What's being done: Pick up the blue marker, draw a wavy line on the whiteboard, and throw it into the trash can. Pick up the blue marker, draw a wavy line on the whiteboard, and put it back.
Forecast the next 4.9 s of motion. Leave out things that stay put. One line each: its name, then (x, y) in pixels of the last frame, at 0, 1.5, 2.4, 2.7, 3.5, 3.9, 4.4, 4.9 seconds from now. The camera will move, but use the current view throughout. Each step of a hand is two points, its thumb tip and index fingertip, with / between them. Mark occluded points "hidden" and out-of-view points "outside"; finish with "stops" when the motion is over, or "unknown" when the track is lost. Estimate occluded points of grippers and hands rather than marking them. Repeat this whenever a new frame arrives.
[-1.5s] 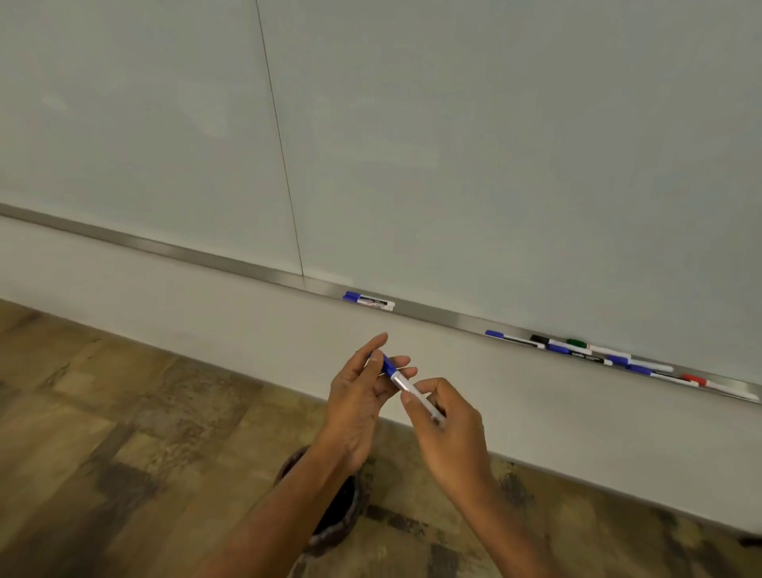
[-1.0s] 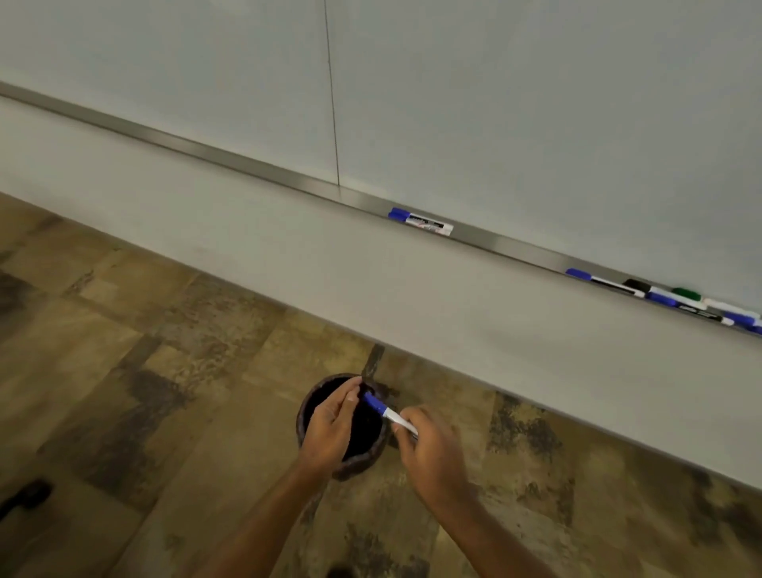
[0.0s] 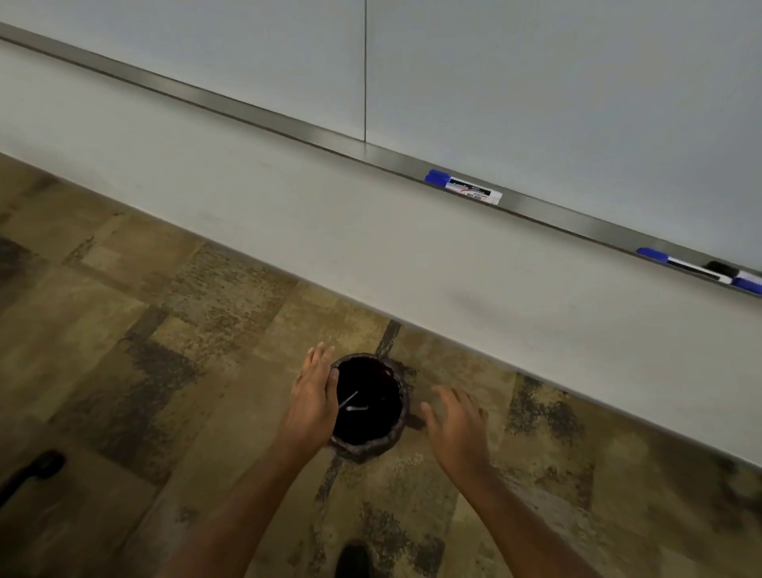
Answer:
blue marker with black-striped barrel: (685, 266) (693, 265) (704, 182) outside outside hidden hidden hidden
left hand: (333, 370)/(331, 345) outside outside outside unknown
right hand: (425, 404)/(433, 392) (746, 244)/(734, 234) (746, 165)/(754, 142) outside unknown

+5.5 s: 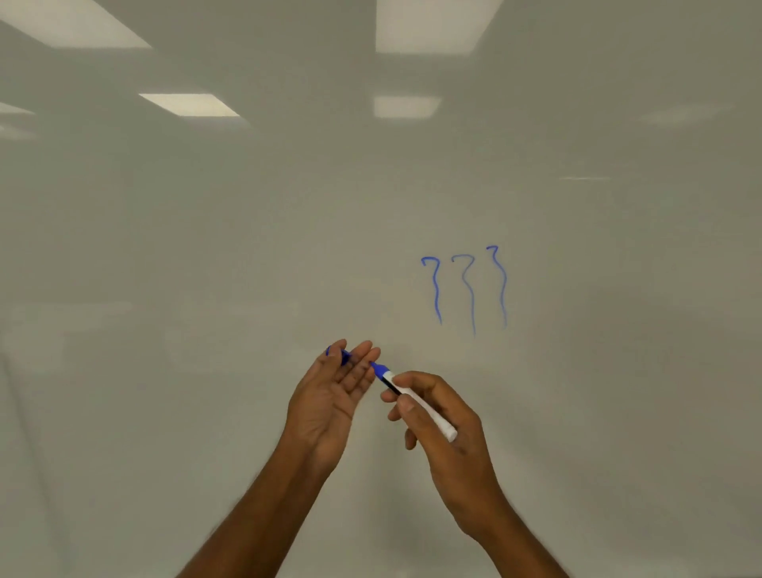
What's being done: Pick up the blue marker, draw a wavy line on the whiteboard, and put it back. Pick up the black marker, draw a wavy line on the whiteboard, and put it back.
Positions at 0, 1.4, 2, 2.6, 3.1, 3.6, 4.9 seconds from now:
blue marker with black-striped barrel: (414, 402) (217, 563) outside outside stops
black marker: outside outside outside outside outside outside (397, 477)
left hand: (338, 350)/(350, 345) (181, 559)/(195, 547) outside outside outside outside (377, 454)/(391, 454)
right hand: (403, 399)/(392, 383) (263, 560)/(258, 552) outside outside outside outside (386, 466)/(375, 468)

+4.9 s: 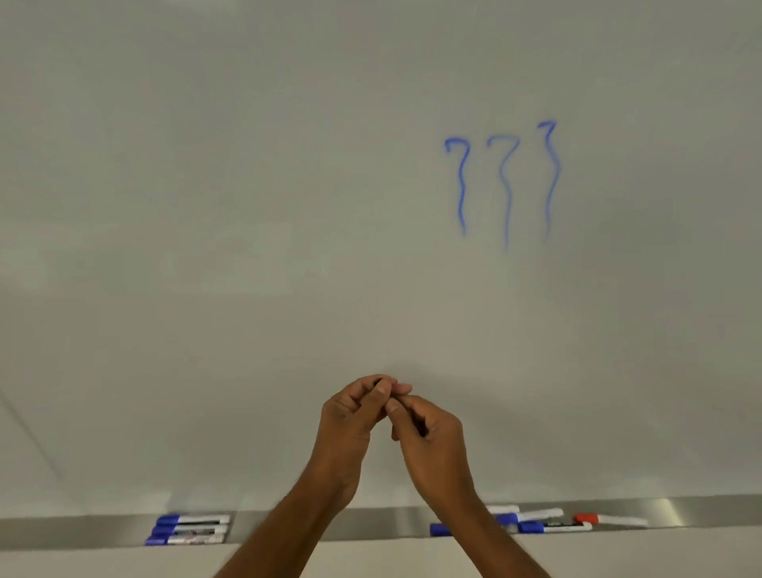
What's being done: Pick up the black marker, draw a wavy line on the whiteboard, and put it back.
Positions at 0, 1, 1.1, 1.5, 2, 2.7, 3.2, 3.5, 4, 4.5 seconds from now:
black marker: (405, 409) (598, 247) (613, 225) (631, 158) (611, 318) (413, 371) (349, 417) (295, 482) (257, 518) (262, 527)
left hand: (382, 388)/(399, 386) (394, 214)/(396, 183) (397, 215)/(399, 185) (402, 219)/(400, 191) (408, 214)/(406, 186) (343, 311)/(364, 293) (297, 387)/(316, 374) (235, 477)/(250, 463) (195, 559)/(198, 540) (266, 548)/(257, 506)
right hand: (392, 401)/(379, 403) (593, 213)/(560, 206) (604, 192)/(586, 189) (618, 136)/(622, 141) (592, 297)/(599, 306) (407, 362)/(383, 343) (329, 409)/(309, 404) (308, 489)/(303, 480) (280, 517)/(276, 515) (282, 514)/(278, 517)

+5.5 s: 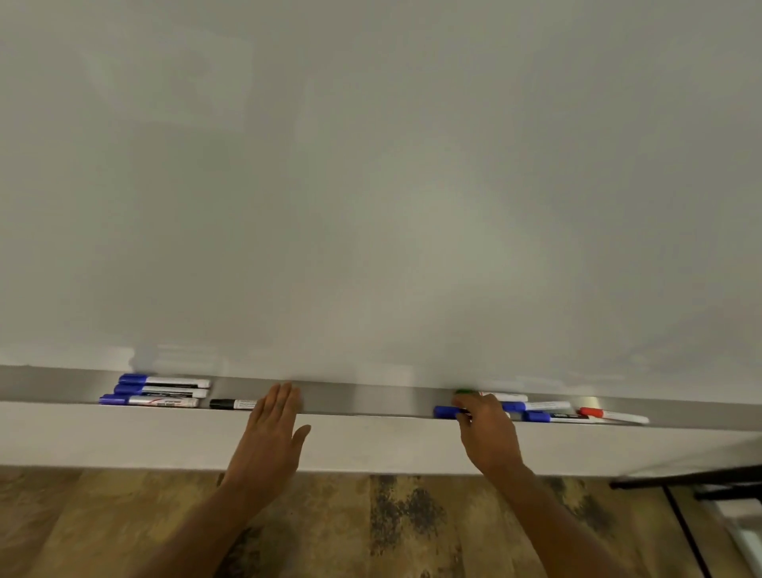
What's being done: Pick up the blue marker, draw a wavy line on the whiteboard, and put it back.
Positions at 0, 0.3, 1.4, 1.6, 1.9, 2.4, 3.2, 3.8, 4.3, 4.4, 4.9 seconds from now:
blue marker with black label: (472, 414) (470, 407) (738, 221) outside outside outside hidden outside outside outside (669, 235)
left hand: (306, 424)/(289, 383) (361, 417)/(346, 381) outside outside outside outside outside outside outside outside (573, 128)/(574, 109)
right hand: (464, 412)/(455, 403) (457, 406)/(445, 398) outside/(741, 192) outside outside outside unknown

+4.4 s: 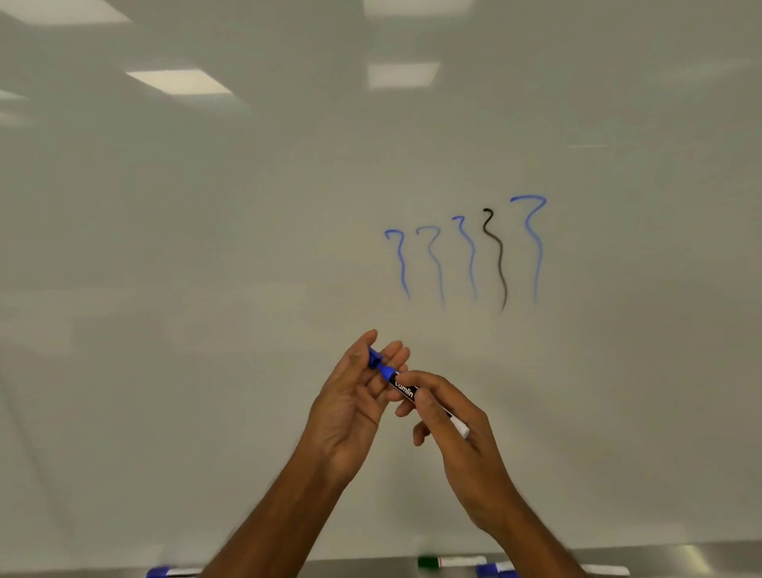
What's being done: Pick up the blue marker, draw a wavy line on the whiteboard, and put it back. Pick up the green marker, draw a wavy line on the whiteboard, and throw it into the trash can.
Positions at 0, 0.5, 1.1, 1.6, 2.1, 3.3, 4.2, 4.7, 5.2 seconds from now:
blue marker with black label: (421, 397) (376, 411) (290, 517) (269, 555) (250, 573) outside stops
green marker: (452, 561) (452, 561) (452, 561) (452, 561) (452, 561) (448, 563) (376, 456) (409, 410) (468, 361)
left hand: (364, 350)/(379, 336) (329, 383)/(342, 372) (245, 507)/(256, 500) outside/(246, 573) outside/(260, 558) outside/(288, 569) (363, 442)/(377, 438) (395, 387)/(411, 393) (358, 304)/(355, 285)
right hand: (419, 389)/(397, 379) (374, 399)/(351, 395) (312, 524)/(307, 517) (297, 554)/(293, 555) (284, 560)/(279, 564) (428, 562)/(428, 547) (370, 453)/(368, 440) (403, 395)/(397, 425) (467, 357)/(461, 340)

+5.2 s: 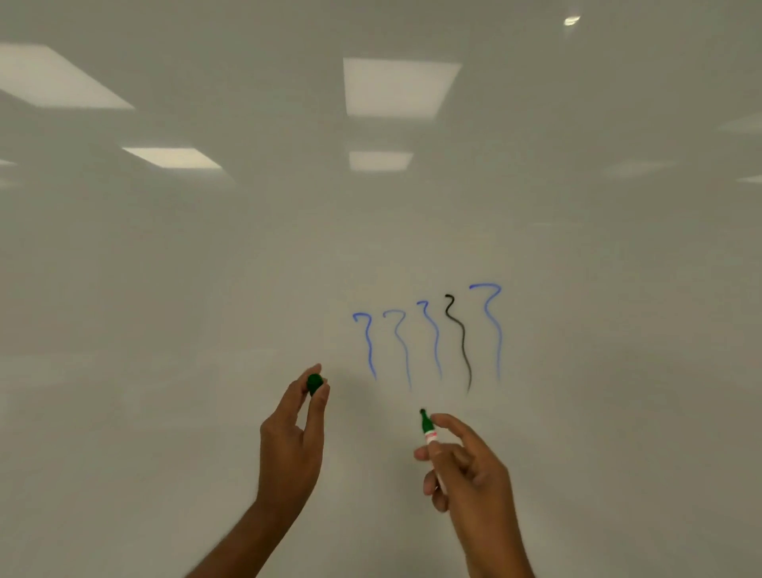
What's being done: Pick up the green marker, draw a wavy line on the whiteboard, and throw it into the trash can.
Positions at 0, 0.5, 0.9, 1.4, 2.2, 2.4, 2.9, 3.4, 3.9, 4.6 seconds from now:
green marker: (435, 448) (534, 357) (535, 306) (543, 420) (373, 487) (381, 514) outside outside hidden outside
left hand: (323, 390)/(322, 368) (332, 363)/(325, 336) (336, 367)/(326, 341) (338, 362)/(328, 337) (338, 447)/(357, 443) (337, 469)/(355, 451) (277, 575)/(304, 557) outside outside unknown
right hand: (432, 445)/(425, 427) (527, 339)/(506, 333) (527, 293)/(529, 295) (527, 406)/(529, 413) (378, 484)/(355, 472) (380, 511)/(359, 497) outside outside unknown

